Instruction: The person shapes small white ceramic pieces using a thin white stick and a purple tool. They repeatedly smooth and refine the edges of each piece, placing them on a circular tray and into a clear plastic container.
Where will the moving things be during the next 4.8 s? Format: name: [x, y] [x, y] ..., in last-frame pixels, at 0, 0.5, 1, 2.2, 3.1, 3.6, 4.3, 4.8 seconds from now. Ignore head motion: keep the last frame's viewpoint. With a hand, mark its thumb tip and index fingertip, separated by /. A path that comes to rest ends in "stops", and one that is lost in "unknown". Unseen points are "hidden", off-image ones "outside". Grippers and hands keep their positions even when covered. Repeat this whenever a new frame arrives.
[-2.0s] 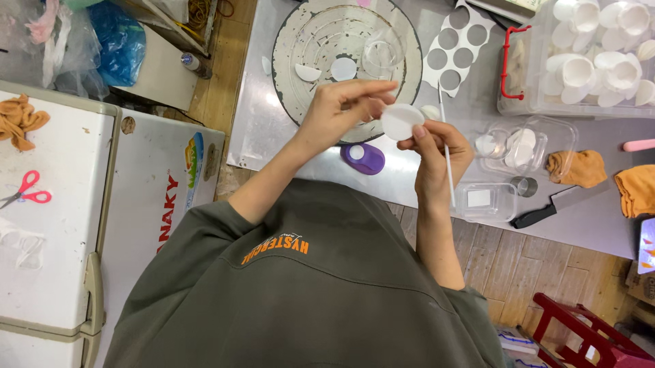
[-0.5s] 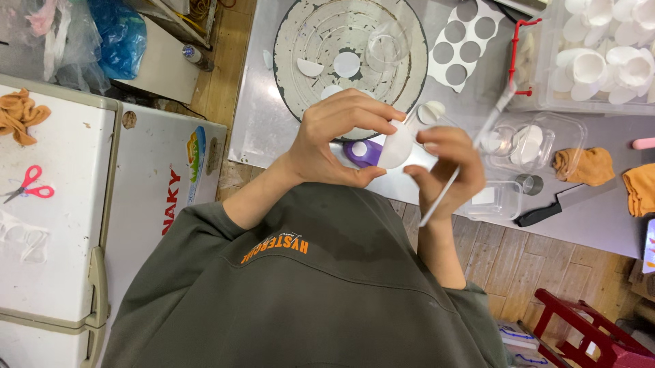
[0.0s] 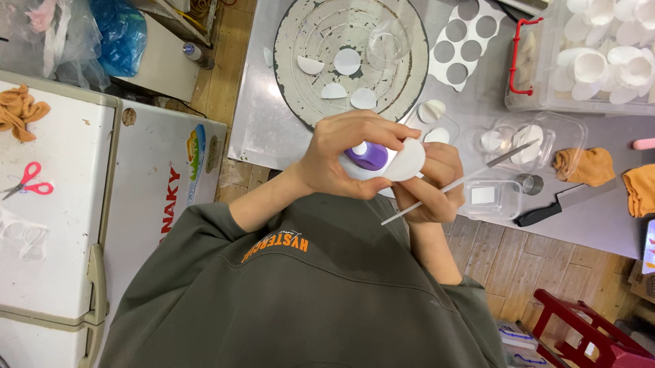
thin white stick brush: [458, 183] [460, 177] [452, 60] [468, 154] [317, 52] [341, 125] [389, 133] [415, 131]
layered white petal piece: [405, 160] [407, 158] [320, 110] [370, 133] [245, 97] [285, 93] [345, 118] [351, 125]
folded white disc: [310, 64] [310, 64] [310, 64] [310, 64] [299, 70] [336, 104] [337, 137] hidden
left hand: [391, 181]/[394, 149] [385, 180]/[395, 149] [305, 118]/[317, 102] [339, 121]/[363, 129] [218, 104]/[243, 89] [261, 97]/[281, 88] [331, 139]/[334, 113] [335, 134]/[336, 123]
right hand: [379, 169]/[403, 171] [376, 169]/[402, 166] [438, 50]/[430, 32] [451, 162]/[436, 139] [303, 78]/[307, 60] [318, 101]/[321, 92] [353, 133]/[347, 124] [352, 134]/[361, 137]

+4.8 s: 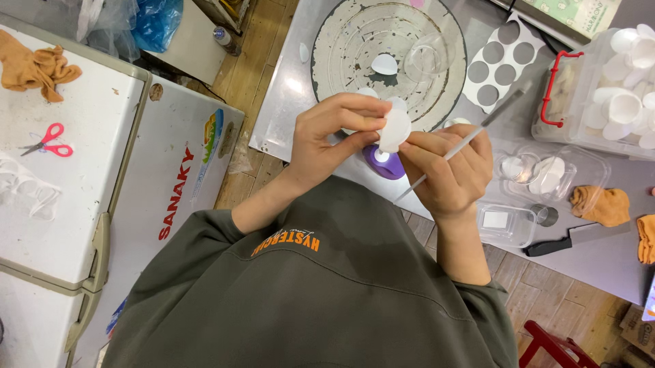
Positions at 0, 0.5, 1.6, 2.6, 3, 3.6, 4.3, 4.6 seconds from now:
thin white stick brush: [461, 145] [452, 150] hidden [478, 181] [472, 178] [430, 142] [455, 167] [451, 162]
layered white petal piece: [394, 129] [384, 156] [374, 140] [382, 128] [383, 132] [400, 153] [426, 157] [416, 143]
left hand: [375, 135]/[380, 125] [379, 153]/[377, 140] [367, 141]/[372, 128] [370, 120]/[383, 111] [372, 125]/[385, 117] [393, 143]/[401, 135] [366, 104]/[362, 96] [374, 92]/[364, 93]
right hand: [393, 138]/[405, 143] [383, 160]/[400, 159] [440, 95]/[428, 70] [466, 172]/[459, 157] [456, 171]/[449, 158] [408, 150]/[409, 127] [432, 160]/[439, 150] [424, 149]/[432, 144]

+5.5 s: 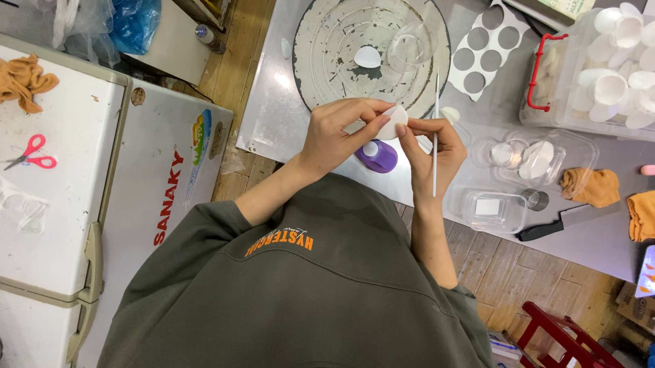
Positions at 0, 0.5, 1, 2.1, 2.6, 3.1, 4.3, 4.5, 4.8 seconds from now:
thin white stick brush: [436, 135] [435, 137] [441, 139] [461, 64] [450, 45] [463, 152] [477, 145] [467, 144] [453, 141]
layered white petal piece: [392, 123] [396, 118] [398, 136] [375, 123] [353, 109] [370, 120] [455, 133] [442, 130] [423, 122]
folded white disc: [380, 104] [380, 104] [380, 104] [380, 104] [380, 104] hidden [386, 106] [386, 104] [415, 108]
left hand: [384, 118]/[377, 120] [392, 130]/[379, 128] [390, 138]/[384, 119] [367, 123]/[373, 109] [345, 104]/[352, 94] [360, 110]/[374, 103] [389, 102]/[387, 92] [394, 98]/[384, 95] [409, 110]/[401, 116]
right hand: [399, 127]/[409, 124] [400, 126]/[409, 125] [398, 136]/[411, 137] [443, 59]/[439, 50] [436, 43]/[434, 48] [456, 153]/[445, 137] [459, 138]/[465, 135] [449, 134]/[456, 134] [431, 130]/[440, 130]

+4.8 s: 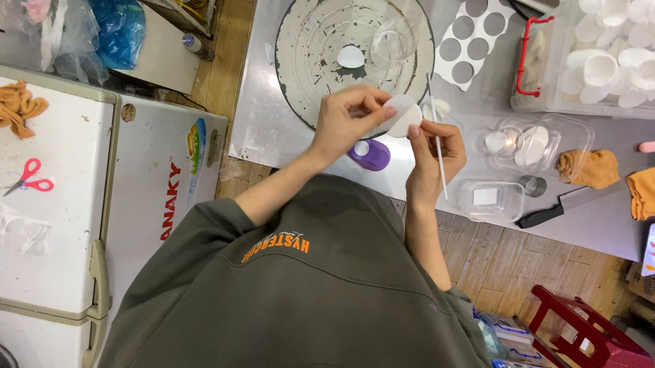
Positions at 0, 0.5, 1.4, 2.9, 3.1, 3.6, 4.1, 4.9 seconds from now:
thin white stick brush: [437, 137] [438, 141] [430, 152] [436, 141] [449, 157] [456, 186] [463, 195] [463, 197]
layered white petal piece: [406, 121] [404, 122] [396, 138] [411, 153] [419, 165] [423, 186] [436, 195] [447, 194]
left hand: [389, 110]/[383, 116] [392, 122]/[385, 130] [391, 133]/[390, 120] [406, 157]/[411, 137] [413, 163]/[424, 147] [421, 178]/[435, 160] [424, 223]/[455, 177] [439, 222]/[468, 178]
right hand: [414, 128]/[423, 127] [414, 129]/[422, 129] [401, 144]/[410, 146] [422, 149]/[426, 142] [430, 161]/[435, 153] [432, 177]/[439, 172] [442, 213]/[450, 189] [449, 206]/[452, 197]

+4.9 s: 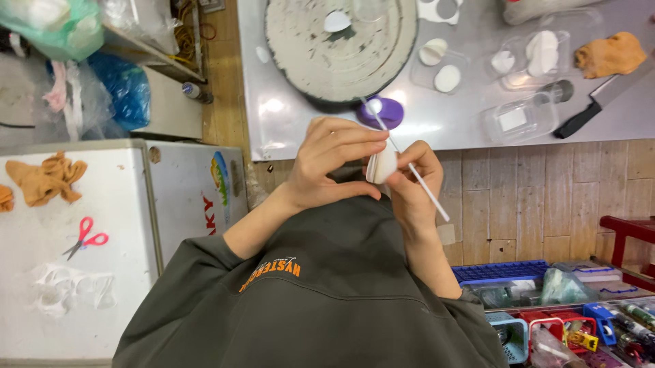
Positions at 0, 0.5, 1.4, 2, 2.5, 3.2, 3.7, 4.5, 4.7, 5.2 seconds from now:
thin white stick brush: [406, 160] [567, 109] [524, 90] [524, 93] [533, 89] [588, 45] [611, 36] [601, 31] [581, 35] [524, 43]
layered white petal piece: [382, 164] hidden hidden hidden hidden [569, 39] [584, 33] [574, 31] [551, 39] [467, 62]
flat white disc: [447, 78] [447, 78] hidden hidden [470, 63] [563, 43] [576, 37] hidden hidden hidden
left hand: [378, 193]/[381, 144] [461, 107]/[477, 70] [459, 85]/[467, 55] [457, 82]/[460, 76] [470, 68]/[475, 63] [567, 61]/[584, 23] [576, 57]/[590, 26] [578, 29]/[572, 1] [558, 39]/outside [487, 53]/[499, 31]
right hand: [392, 174]/[399, 164] [564, 101]/[537, 98] [506, 66]/[501, 63] [507, 69]/[501, 67] [516, 63]/[513, 60] [596, 43]/[537, 35] [594, 49]/[562, 34] [552, 44]/[553, 47] [536, 49]/[542, 48] [480, 60]/[489, 57]

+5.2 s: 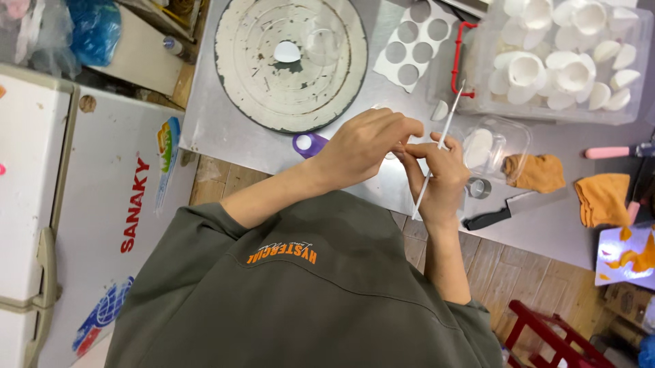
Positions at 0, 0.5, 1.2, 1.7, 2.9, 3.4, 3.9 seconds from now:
thin white stick brush: [439, 149] [357, 138] [332, 159] [366, 164] [368, 166] [442, 150] [442, 116]
layered white petal piece: [381, 145] [308, 134] [289, 143] [329, 154] [351, 89] stops
folded white disc: [287, 52] [287, 52] [287, 52] [287, 52] [368, 76] [318, 98] [275, 116]
left hand: [401, 146]/[412, 131] [293, 138]/[296, 125] [256, 142]/[262, 135] [308, 134]/[303, 124] [356, 73]/[352, 55] [319, 80]/[312, 64] [292, 95]/[284, 85]
right hand: [400, 147]/[407, 148] [325, 135]/[329, 133] [314, 158]/[311, 135] [348, 162]/[344, 146] [357, 144]/[374, 129] [428, 137]/[435, 136] [422, 117]/[430, 117]

